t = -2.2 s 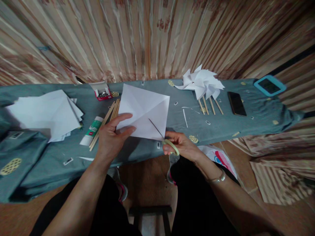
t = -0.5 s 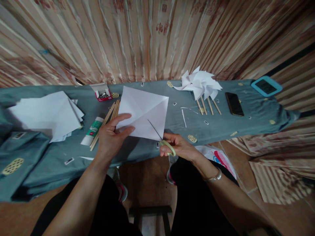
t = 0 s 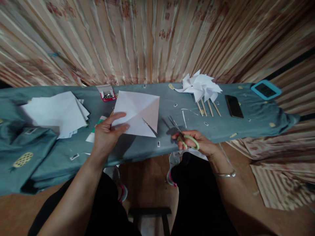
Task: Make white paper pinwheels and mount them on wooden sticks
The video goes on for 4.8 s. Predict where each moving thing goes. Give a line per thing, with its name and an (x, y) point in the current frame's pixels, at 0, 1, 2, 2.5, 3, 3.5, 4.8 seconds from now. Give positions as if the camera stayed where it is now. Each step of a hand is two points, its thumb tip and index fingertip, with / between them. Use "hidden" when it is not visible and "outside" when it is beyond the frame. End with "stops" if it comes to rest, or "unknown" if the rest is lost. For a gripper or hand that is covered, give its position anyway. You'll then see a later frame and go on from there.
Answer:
creased white paper square: (138, 113) (159, 121) (133, 106) (123, 104) (127, 104) (128, 104) (129, 106)
green-handled scissors: (181, 133) (185, 109) (163, 120) (147, 141) (147, 140) stops
left hand: (131, 126)/(127, 116) (139, 125)/(142, 118) (140, 117)/(134, 114) (131, 114)/(126, 114) (133, 115)/(127, 117) (134, 115)/(128, 118) (135, 116)/(130, 116)
right hand: (183, 141)/(173, 138) (172, 113)/(176, 114) (155, 123)/(154, 125) (141, 149)/(141, 147) (142, 146)/(141, 147) (140, 146)/(140, 146) (140, 148)/(141, 145)

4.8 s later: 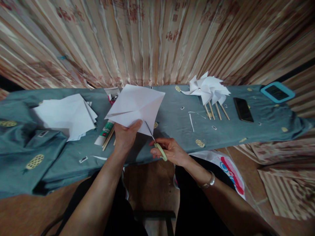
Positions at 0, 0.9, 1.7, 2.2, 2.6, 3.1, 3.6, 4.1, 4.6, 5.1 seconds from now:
creased white paper square: (137, 109) (141, 111) (144, 112) (145, 115) (145, 115) (146, 115) (146, 116) (141, 113) (143, 116) (158, 129)
green-handled scissors: (155, 142) (156, 141) (157, 141) (158, 140) (159, 139) (160, 139) (160, 139) (158, 142) (190, 120) (181, 118)
left hand: (143, 119)/(138, 119) (145, 122)/(139, 118) (148, 124)/(142, 119) (149, 126)/(144, 121) (150, 126)/(146, 122) (151, 127)/(146, 122) (151, 127)/(146, 122) (148, 123)/(140, 117) (145, 127)/(139, 121) (156, 133)/(152, 130)
right hand: (149, 153)/(148, 148) (149, 150)/(149, 146) (150, 150)/(151, 146) (151, 149)/(152, 147) (152, 149)/(153, 147) (153, 147)/(154, 148) (153, 147)/(155, 148) (153, 152)/(153, 150) (185, 123)/(181, 126) (172, 127)/(173, 122)

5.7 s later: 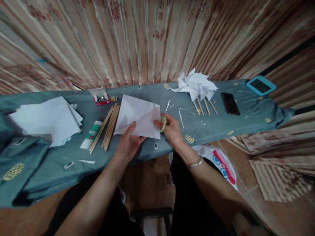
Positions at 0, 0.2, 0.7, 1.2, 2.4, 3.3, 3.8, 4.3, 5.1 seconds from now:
creased white paper square: (138, 119) (137, 118) (118, 110) (123, 113) (124, 113) (128, 115) (128, 115) (131, 117) (134, 118)
green-handled scissors: (165, 115) (163, 116) (157, 136) (156, 142) stops
left hand: (138, 121)/(140, 119) (132, 120)/(133, 116) (114, 117)/(116, 111) (118, 117)/(121, 117) (118, 118)/(122, 117) (121, 120)/(124, 118) (121, 119)/(124, 119) (124, 121)/(127, 119) (127, 123)/(130, 121)
right hand: (152, 121)/(157, 118) (150, 124)/(154, 120) (154, 143)/(154, 146) (151, 152)/(153, 152) (152, 155)/(153, 153) (151, 154)/(153, 152) (151, 154)/(152, 151) stops

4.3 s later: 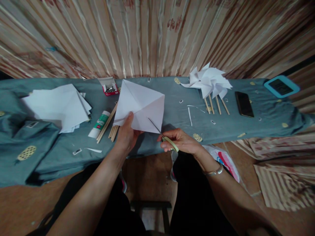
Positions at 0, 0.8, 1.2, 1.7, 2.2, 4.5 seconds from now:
creased white paper square: (139, 109) (142, 111) (142, 110) (143, 111) (143, 112) (154, 133)
green-handled scissors: (162, 136) (164, 136) (163, 135) (163, 135) (163, 135) (179, 114)
left hand: (132, 113)/(135, 111) (135, 115)/(139, 113) (135, 115)/(139, 114) (136, 115)/(139, 115) (136, 116)/(140, 115) (147, 130)/(146, 130)
right hand: (159, 148)/(158, 145) (158, 147)/(158, 143) (158, 147)/(158, 144) (157, 148)/(158, 144) (156, 147)/(158, 144) (171, 127)/(171, 117)

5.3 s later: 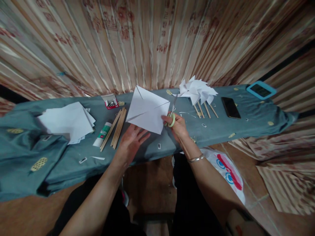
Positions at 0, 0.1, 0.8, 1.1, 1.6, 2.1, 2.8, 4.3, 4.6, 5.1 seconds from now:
creased white paper square: (147, 111) (146, 112) (127, 112) (131, 112) (132, 113) (132, 112) (131, 113) (135, 115) (136, 116) (139, 117)
green-handled scissors: (173, 111) (171, 111) (155, 142) (155, 142) (155, 141) stops
left hand: (139, 130)/(142, 122) (142, 128)/(142, 120) (121, 117)/(120, 111) (125, 117)/(124, 110) (126, 117)/(125, 111) (125, 118)/(125, 112) (125, 118)/(124, 112) (129, 119)/(129, 115) (130, 120)/(130, 116) (132, 121)/(131, 116)
right hand: (160, 117)/(165, 118) (159, 117)/(164, 118) (150, 151)/(150, 149) (148, 151)/(149, 149) (149, 150)/(150, 148) (149, 150)/(149, 149) (150, 153)/(149, 149) (149, 153)/(150, 148) (149, 152)/(150, 148) (149, 151)/(149, 148)

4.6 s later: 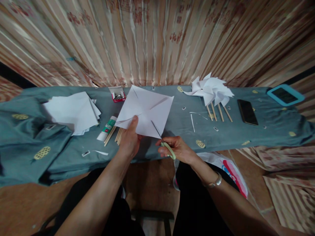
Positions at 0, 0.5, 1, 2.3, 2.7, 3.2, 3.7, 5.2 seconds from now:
creased white paper square: (144, 111) (147, 113) (148, 114) (148, 114) (150, 115) (150, 114) (150, 114) (151, 122)
green-handled scissors: (163, 141) (163, 140) (164, 140) (164, 140) (165, 140) (165, 139) (165, 139) (188, 129)
left hand: (137, 115)/(137, 111) (140, 117)/(138, 112) (142, 117)/(142, 113) (140, 119)/(144, 115) (142, 120)/(146, 115) (142, 119)/(144, 115) (142, 119)/(145, 114) (145, 124)/(146, 119)
right hand: (156, 153)/(156, 149) (157, 152)/(155, 148) (156, 152)/(157, 147) (157, 151)/(156, 144) (157, 151)/(156, 143) (156, 150)/(155, 142) (156, 151)/(154, 141) (188, 136)/(192, 127)

